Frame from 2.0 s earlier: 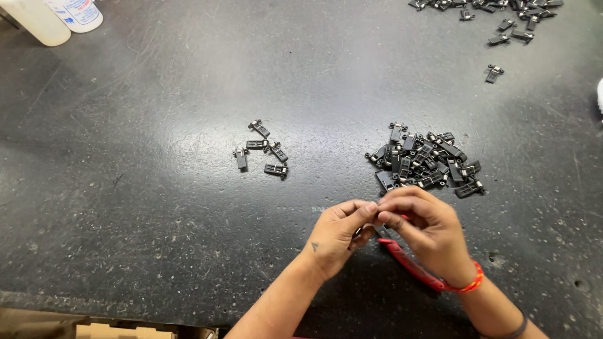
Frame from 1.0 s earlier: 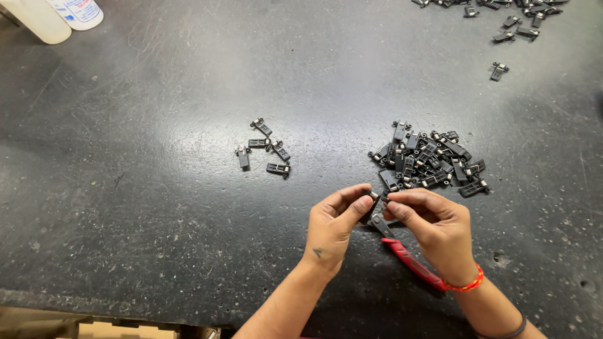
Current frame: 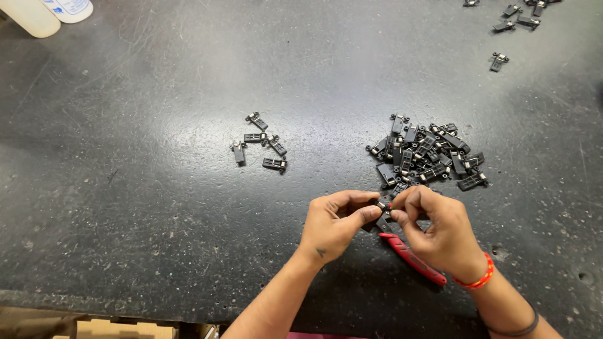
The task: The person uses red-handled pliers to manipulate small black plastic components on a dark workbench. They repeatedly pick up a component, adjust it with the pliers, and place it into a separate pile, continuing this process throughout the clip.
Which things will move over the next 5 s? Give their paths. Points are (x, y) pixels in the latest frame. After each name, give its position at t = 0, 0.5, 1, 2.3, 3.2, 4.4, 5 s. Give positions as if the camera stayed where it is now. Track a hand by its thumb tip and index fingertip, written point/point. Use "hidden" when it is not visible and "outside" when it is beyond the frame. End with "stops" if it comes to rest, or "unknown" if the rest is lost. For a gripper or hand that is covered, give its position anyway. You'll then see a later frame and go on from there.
red-handled pliers: (401, 234) (401, 234) (401, 234) (401, 234) (393, 222) (397, 219) (403, 227)
black plastic spring clip: (379, 206) (298, 163) (252, 176) stops
black plastic spring clip: hidden hidden (371, 158) (349, 201) (335, 198) (332, 197) (352, 213)
left hand: (375, 210)/(377, 195) (306, 165)/(305, 154) (372, 164)/(376, 137) (367, 197)/(368, 184) (357, 192)/(362, 188) (355, 190)/(360, 183) (357, 187)/(363, 175)
right hand: (398, 214)/(416, 218) (410, 178)/(412, 175) (417, 178)/(417, 177) (378, 212)/(364, 200) (387, 231)/(375, 190) (377, 226)/(376, 201) (396, 203)/(397, 193)

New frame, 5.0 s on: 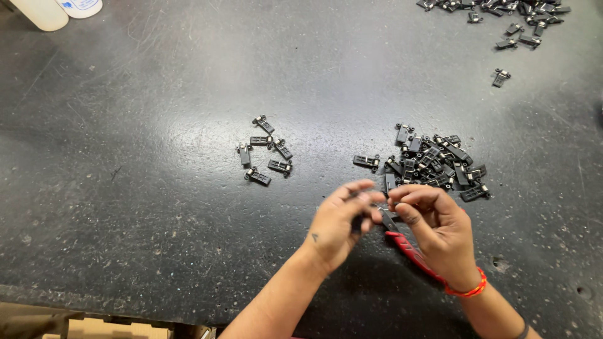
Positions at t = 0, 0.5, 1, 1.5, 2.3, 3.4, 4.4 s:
black plastic spring clip: (359, 219) (362, 209) (383, 202) (395, 208) (286, 127) stops
black plastic spring clip: (367, 162) (367, 162) (367, 162) (367, 162) hidden (372, 205) (341, 200)
left hand: (366, 193)/(371, 181) (367, 192)/(369, 189) (380, 203)/(381, 188) (392, 217)/(391, 199) (373, 173)/(386, 152) (382, 203)/(381, 207) (364, 192)/(366, 182)
right hand: (404, 211)/(406, 201) (381, 224)/(375, 213) (406, 209)/(402, 200) (415, 214)/(407, 206) (424, 193)/(416, 188) (387, 216)/(377, 223) (404, 272)/(396, 211)

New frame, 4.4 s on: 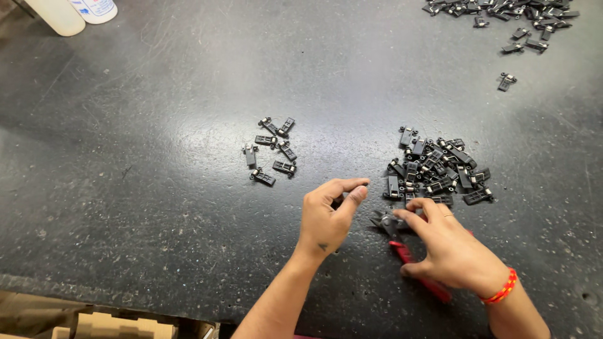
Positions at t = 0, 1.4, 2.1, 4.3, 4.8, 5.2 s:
red-handled pliers: (408, 243) (402, 229) (403, 229) hidden hidden (425, 243)
black plastic spring clip: (341, 198) (342, 205) (348, 213) hidden hidden hidden
left hand: (363, 190)/(365, 180) (370, 200)/(371, 196) (365, 196)/(363, 192) unknown
right hand: (403, 270)/(396, 210) (387, 235)/(381, 189) (384, 237)/(368, 220) (189, 315)/(181, 308) (189, 304)/(184, 299) (222, 270)/(217, 267)

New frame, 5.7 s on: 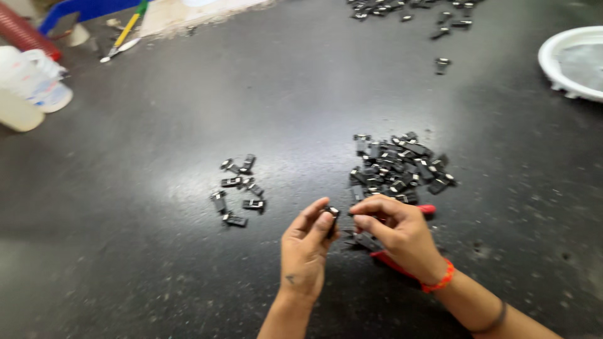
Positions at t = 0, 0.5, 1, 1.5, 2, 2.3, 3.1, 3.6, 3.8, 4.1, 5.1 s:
red-handled pliers: (388, 246) (388, 246) (388, 246) (388, 246) (388, 246) (388, 246) (388, 246) (388, 246) (399, 255) (391, 242) (376, 249)
black plastic spring clip: (331, 220) (356, 223) (367, 224) (367, 223) (276, 171) stops
black plastic spring clip: (357, 194) (357, 194) (357, 194) (357, 194) (357, 194) (356, 206) (335, 221) (318, 233) (308, 235) (316, 235) (308, 238)
left hand: (323, 217)/(323, 203) (350, 218)/(350, 207) (362, 230)/(360, 217) (362, 229)/(361, 216) (331, 192)/(325, 183) (359, 215)/(357, 190) (329, 217)/(328, 205) (336, 220)/(339, 213) (326, 217)/(329, 205) (340, 224)/(341, 216) (333, 226)/(336, 219)
right hand: (359, 221)/(351, 217) (380, 222)/(376, 213) (385, 229)/(380, 222) (379, 222)/(387, 221) (407, 185)/(407, 185) (383, 195)/(383, 196) (362, 243)/(366, 240) (359, 250)/(356, 238) (390, 293)/(376, 228) (392, 258)/(379, 219) (360, 256)/(348, 216)

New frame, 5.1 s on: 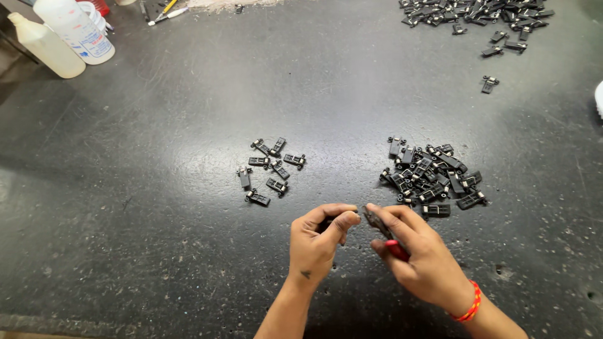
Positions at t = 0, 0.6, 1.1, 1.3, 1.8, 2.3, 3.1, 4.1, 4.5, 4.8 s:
red-handled pliers: (392, 243) (393, 246) (408, 249) stops
black plastic spring clip: (326, 225) (331, 225) (358, 239) (360, 241) (348, 228) (361, 220) (304, 178) (260, 175) stops
black plastic spring clip: hidden hidden hidden hidden hidden hidden hidden (383, 180) (362, 224) (366, 218)
left hand: (351, 215)/(355, 210) (356, 218)/(358, 212) (360, 220)/(370, 223) (366, 220)/(375, 225) (334, 201)/(351, 192) (356, 213)/(359, 200) (316, 184)/(312, 173) (365, 180)/(364, 170) (344, 216)/(349, 211) (353, 205)/(360, 201)
right hand: (376, 248)/(368, 207) (380, 249)/(370, 222) (380, 235)/(376, 216) (379, 231)/(378, 219) (355, 247)/(353, 236) (388, 220)/(380, 211) (421, 192)/(414, 185) (408, 194)/(404, 191) (378, 225)/(379, 228) (372, 225)/(364, 225)

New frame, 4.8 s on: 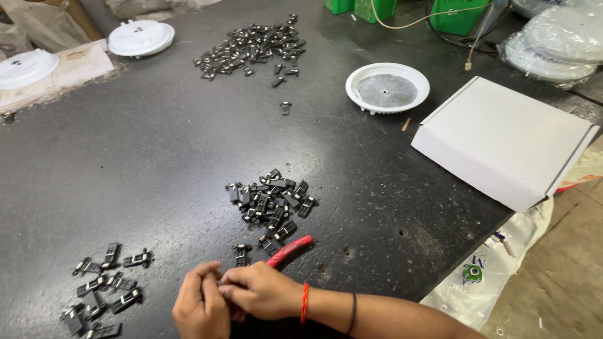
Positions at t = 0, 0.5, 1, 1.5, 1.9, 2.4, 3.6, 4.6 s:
red-handled pliers: (273, 281) (273, 281) (273, 281) (273, 281) (273, 281) (270, 279) (245, 298) (259, 301)
black plastic spring clip: (222, 285) (214, 289) (216, 284) (219, 279) (205, 302) (161, 309) (163, 319) (200, 304)
left hand: (207, 279)/(213, 270) (195, 268)/(207, 279) (218, 274)/(220, 272) (191, 285)/(200, 274) (204, 291)/(201, 281) (175, 286)/(176, 274) (189, 300)/(192, 291) (170, 287)/(188, 260)
right hand: (225, 293)/(221, 296) (221, 294)/(221, 290) (227, 295)/(227, 298) (235, 275)/(226, 291) (229, 297)/(221, 288) (272, 300)/(250, 263) (236, 308)/(216, 286) (220, 319)/(214, 312)

